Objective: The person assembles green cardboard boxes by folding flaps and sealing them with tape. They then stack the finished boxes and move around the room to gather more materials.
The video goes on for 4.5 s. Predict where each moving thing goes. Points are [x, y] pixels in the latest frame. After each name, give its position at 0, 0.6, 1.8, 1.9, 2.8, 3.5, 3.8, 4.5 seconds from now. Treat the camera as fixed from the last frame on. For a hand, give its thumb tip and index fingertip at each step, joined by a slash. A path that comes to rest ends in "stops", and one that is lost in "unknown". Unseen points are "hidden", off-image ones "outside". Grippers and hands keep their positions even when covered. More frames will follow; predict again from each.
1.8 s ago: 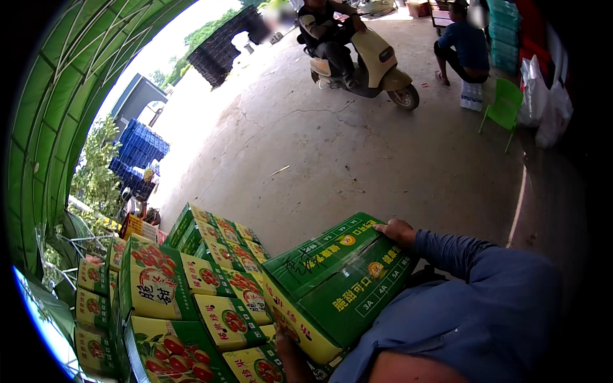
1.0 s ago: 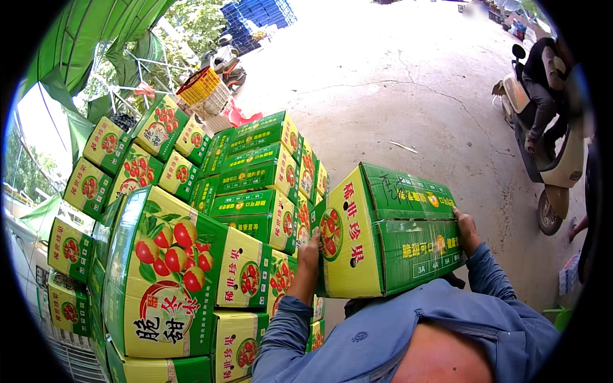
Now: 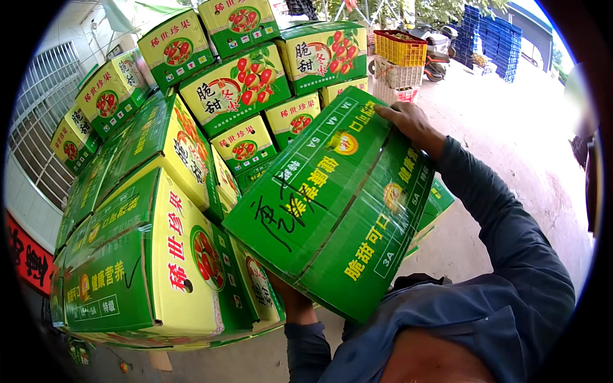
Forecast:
green and yellow fruit carton: [333, 201] [270, 150] [260, 259] stops
left hand: [266, 261]/[281, 246] [259, 227]/[270, 230] outside outside outside outside outside outside
right hand: [377, 110]/[392, 123] [275, 147]/[270, 138] [298, 352]/[302, 345] [280, 357]/[285, 350] outside outside outside outside

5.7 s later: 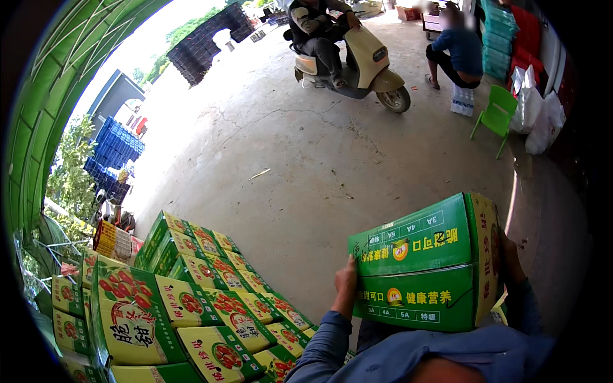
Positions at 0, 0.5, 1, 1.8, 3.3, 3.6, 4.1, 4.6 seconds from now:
green and yellow fruit carton: [424, 263] [324, 198] [241, 181] [145, 218] [131, 273] [131, 273] hidden hidden
left hand: [348, 255]/[354, 270] [264, 240]/[279, 251] [213, 234]/[229, 241] [116, 241]/[126, 253] [235, 240]/[239, 236] [286, 209]/[287, 208] [343, 235]/[338, 237] [411, 206]/[403, 213]
right hand: [503, 228]/[488, 238] [370, 145]/[366, 158] [255, 127]/[258, 139] [160, 178]/[158, 185] [190, 248]/[194, 250] [211, 252]/[213, 254] [257, 293]/[255, 290] [379, 353]/[374, 351]

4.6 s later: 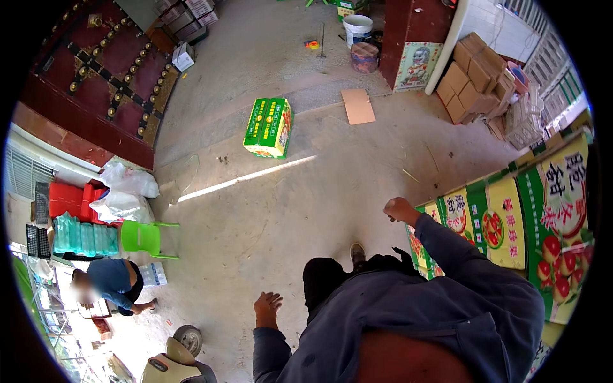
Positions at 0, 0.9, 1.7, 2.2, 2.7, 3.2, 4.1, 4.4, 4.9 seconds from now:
green and yellow fruit carton: [268, 127] [268, 127] [268, 128] [272, 146] [278, 152] [227, 180] outside outside outside
left hand: [262, 292]/[274, 293] [242, 166]/[253, 168] [256, 153]/[266, 157] [256, 183]/[268, 186] [270, 198]/[281, 195] [272, 230]/[291, 222] [407, 370]/[404, 353] outside outside
right hand: [384, 210]/[387, 214] [307, 95]/[317, 97] [265, 103]/[273, 103] [266, 107]/[271, 111] [257, 113]/[262, 119] [178, 151]/[187, 158] outside outside outside

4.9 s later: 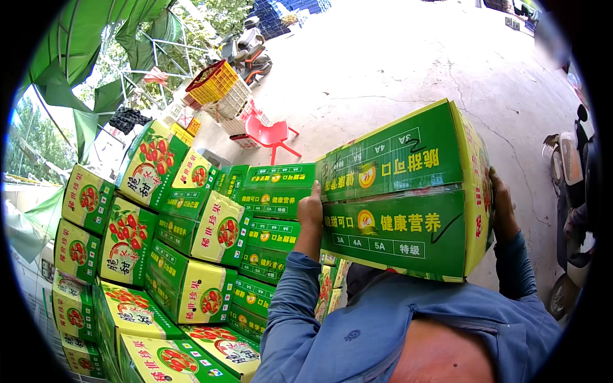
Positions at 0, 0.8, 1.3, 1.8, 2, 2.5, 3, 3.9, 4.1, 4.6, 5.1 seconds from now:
green and yellow fruit carton: [402, 193] [227, 167] [228, 174] hidden hidden hidden hidden hidden hidden hidden hidden
left hand: [310, 184]/[319, 200] [185, 150]/[180, 162] [185, 176]/[183, 178] [322, 147]/[321, 145] [414, 198]/[414, 196] [473, 249]/[469, 245] [532, 329]/[531, 326] unknown
right hand: [492, 172]/[477, 175] [279, 169]/[277, 183] [284, 208]/[289, 208] [434, 235]/[434, 240] [462, 307]/[454, 312] [403, 369]/[401, 368] outside/[406, 379] outside outside outside outside

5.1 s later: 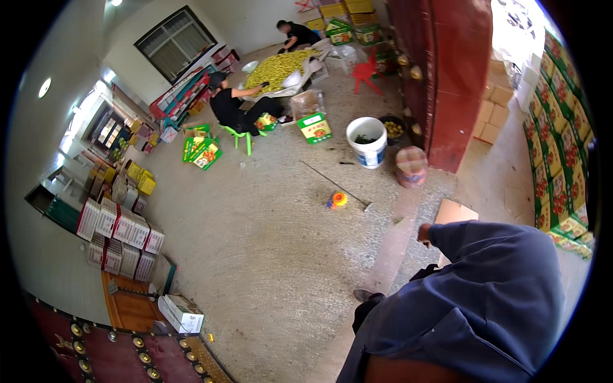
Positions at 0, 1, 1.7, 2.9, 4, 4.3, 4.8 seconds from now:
left hand: [344, 370]/[348, 368] [201, 292]/[206, 295] [157, 211]/[161, 214] [136, 195]/[138, 196] [126, 180]/[128, 181] [130, 177]/[132, 179] [127, 174]/[128, 175]
right hand: [413, 249]/[417, 249] [245, 207]/[245, 204] [223, 204]/[225, 205] [175, 173]/[176, 175] [156, 161]/[157, 162] [154, 157]/[156, 156] [147, 152]/[148, 153]

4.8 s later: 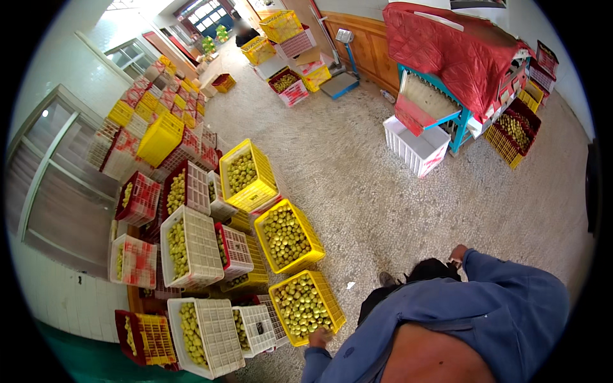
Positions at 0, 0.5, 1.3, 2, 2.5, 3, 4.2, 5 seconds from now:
left hand: [323, 327]/[327, 328] [279, 228]/[282, 230] [236, 138]/[240, 142] [229, 122]/[232, 125] [209, 94]/[211, 96] [217, 91]/[218, 94] [213, 72]/[214, 73] [211, 63]/[212, 63]
right hand: [450, 260]/[449, 262] [394, 192]/[397, 196] [320, 115]/[324, 118] [256, 78]/[258, 79] [241, 71]/[243, 73] [236, 66]/[237, 67] [234, 53]/[234, 53] [231, 51]/[232, 51]

